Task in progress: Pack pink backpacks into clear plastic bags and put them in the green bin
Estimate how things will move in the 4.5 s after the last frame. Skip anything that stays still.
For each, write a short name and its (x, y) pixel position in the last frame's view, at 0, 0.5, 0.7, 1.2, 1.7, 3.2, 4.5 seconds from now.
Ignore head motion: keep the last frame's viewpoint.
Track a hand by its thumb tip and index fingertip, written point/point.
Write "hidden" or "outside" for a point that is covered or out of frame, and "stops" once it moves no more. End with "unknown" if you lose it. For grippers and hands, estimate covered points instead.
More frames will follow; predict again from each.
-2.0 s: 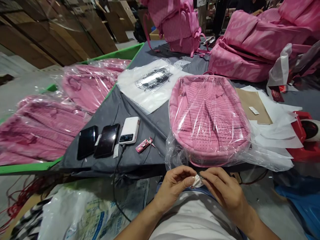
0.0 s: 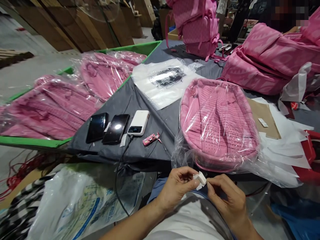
left hand: (204, 182)/(201, 178) (205, 178)/(201, 184) (205, 182)/(198, 191) (201, 184)/(199, 193) (203, 185)/(201, 189) (198, 181)/(199, 181) (196, 186)/(200, 189)
right hand: (210, 184)/(206, 184) (213, 189)/(203, 178) (212, 185)/(204, 182) (211, 186)/(206, 189) (207, 182)/(204, 183) (203, 181)/(202, 177) (202, 178)/(203, 186)

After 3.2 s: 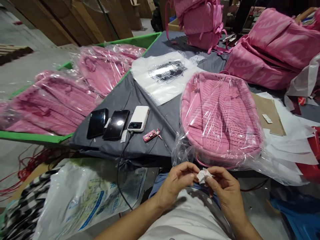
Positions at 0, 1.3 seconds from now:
left hand: (198, 178)/(200, 177) (196, 182)/(201, 186)
right hand: (204, 178)/(203, 174) (203, 176)/(204, 183)

